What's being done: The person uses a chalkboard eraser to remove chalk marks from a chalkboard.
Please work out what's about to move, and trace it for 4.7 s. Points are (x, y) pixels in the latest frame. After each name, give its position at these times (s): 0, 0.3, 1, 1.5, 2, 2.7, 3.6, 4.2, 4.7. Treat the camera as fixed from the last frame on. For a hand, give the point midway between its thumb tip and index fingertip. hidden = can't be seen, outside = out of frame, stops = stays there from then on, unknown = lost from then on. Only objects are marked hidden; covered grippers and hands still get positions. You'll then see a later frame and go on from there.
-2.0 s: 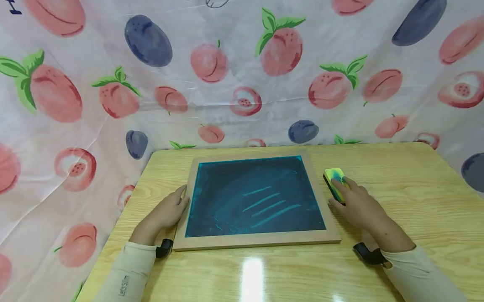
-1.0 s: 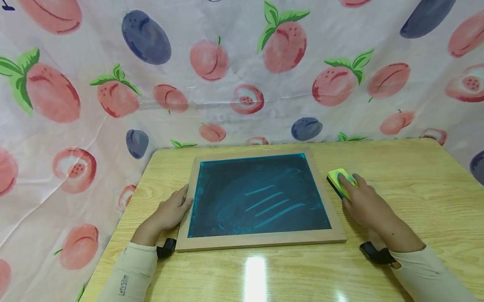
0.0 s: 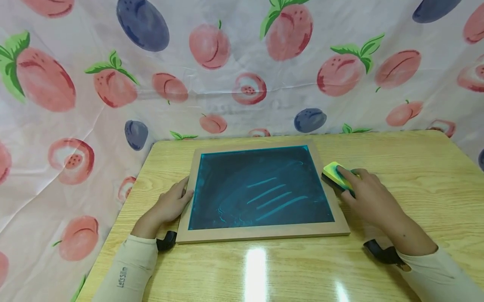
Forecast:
yellow chalkboard eraser: (340, 177) (332, 183) (325, 190) (318, 193) (303, 204) (309, 199) (305, 200) (292, 211) (292, 211)
right hand: (342, 178) (334, 185) (327, 195) (319, 199) (306, 209) (311, 204) (307, 207) (295, 216) (295, 217)

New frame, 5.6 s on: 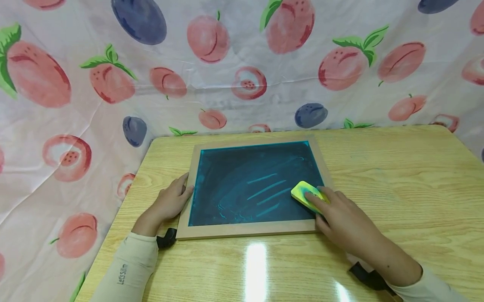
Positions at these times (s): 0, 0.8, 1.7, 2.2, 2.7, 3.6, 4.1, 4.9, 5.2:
yellow chalkboard eraser: (309, 196) (296, 207) (307, 197) (294, 207) (296, 205) (306, 201) (294, 207) (302, 202) (304, 202)
right hand: (310, 204) (299, 214) (307, 206) (297, 215) (300, 213) (307, 207) (298, 214) (304, 210) (307, 209)

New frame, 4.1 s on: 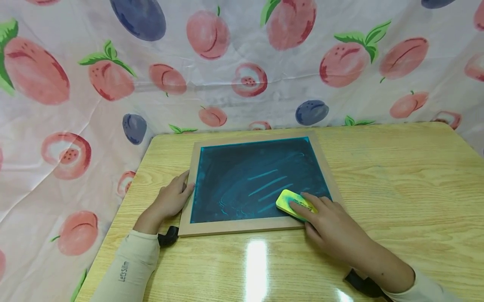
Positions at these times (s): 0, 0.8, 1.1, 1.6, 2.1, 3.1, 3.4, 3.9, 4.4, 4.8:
yellow chalkboard eraser: (295, 205) (303, 200) (304, 199) (301, 201) (299, 201) (300, 201) (303, 200) (307, 199) (310, 198) (296, 201)
right hand: (298, 212) (305, 208) (307, 207) (304, 209) (302, 210) (304, 209) (306, 209) (310, 207) (311, 206) (298, 210)

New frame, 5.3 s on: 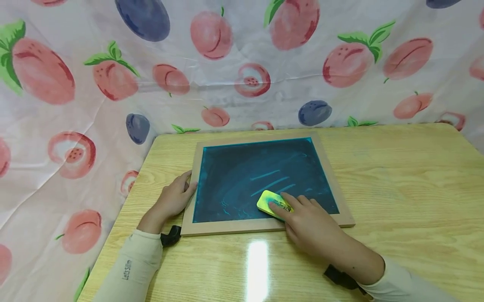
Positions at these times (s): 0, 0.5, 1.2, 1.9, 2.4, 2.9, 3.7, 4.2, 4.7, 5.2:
yellow chalkboard eraser: (275, 206) (278, 205) (293, 204) (278, 204) (284, 204) (293, 203) stops
right hand: (278, 213) (281, 212) (295, 211) (280, 212) (287, 211) (297, 211) (290, 211) stops

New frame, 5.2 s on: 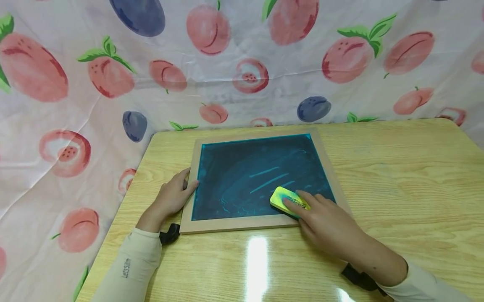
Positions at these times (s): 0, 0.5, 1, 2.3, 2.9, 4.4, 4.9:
yellow chalkboard eraser: (290, 202) (287, 202) (288, 202) (284, 202) (293, 205) (280, 198) (309, 185)
right hand: (292, 210) (288, 209) (290, 210) (287, 209) (296, 212) (282, 206) (312, 195)

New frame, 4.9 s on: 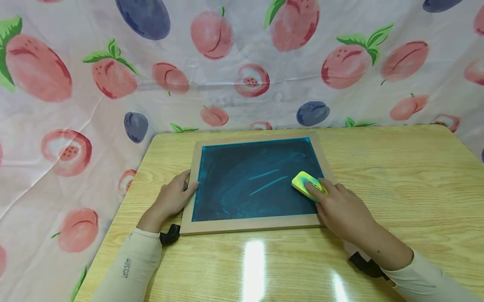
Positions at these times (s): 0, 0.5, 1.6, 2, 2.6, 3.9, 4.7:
yellow chalkboard eraser: (309, 186) (290, 189) (284, 182) (295, 176) (280, 184) (287, 178) (274, 185)
right hand: (311, 196) (293, 197) (287, 190) (298, 184) (285, 193) (291, 189) (279, 198)

